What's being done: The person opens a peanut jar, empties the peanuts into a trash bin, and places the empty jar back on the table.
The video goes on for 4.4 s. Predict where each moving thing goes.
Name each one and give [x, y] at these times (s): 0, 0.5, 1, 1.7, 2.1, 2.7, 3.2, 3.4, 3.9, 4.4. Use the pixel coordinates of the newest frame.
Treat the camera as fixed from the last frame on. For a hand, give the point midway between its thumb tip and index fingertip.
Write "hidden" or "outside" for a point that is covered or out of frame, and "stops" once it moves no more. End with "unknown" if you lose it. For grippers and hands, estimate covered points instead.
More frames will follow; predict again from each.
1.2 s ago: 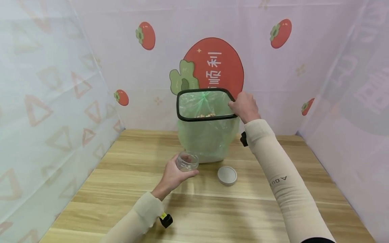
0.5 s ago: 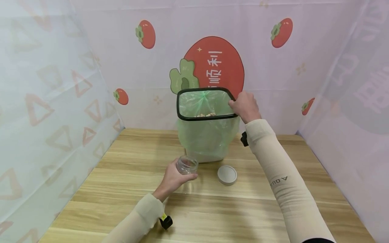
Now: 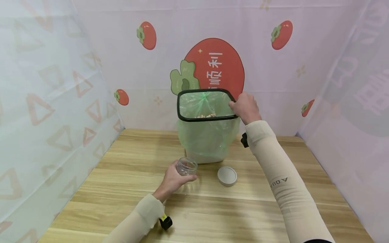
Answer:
clear plastic jar: [186, 169] [186, 172] [186, 173] [188, 176] [189, 177] [185, 177] stops
left hand: [189, 171] [189, 174] [190, 176] [190, 178] [190, 179] [187, 180] stops

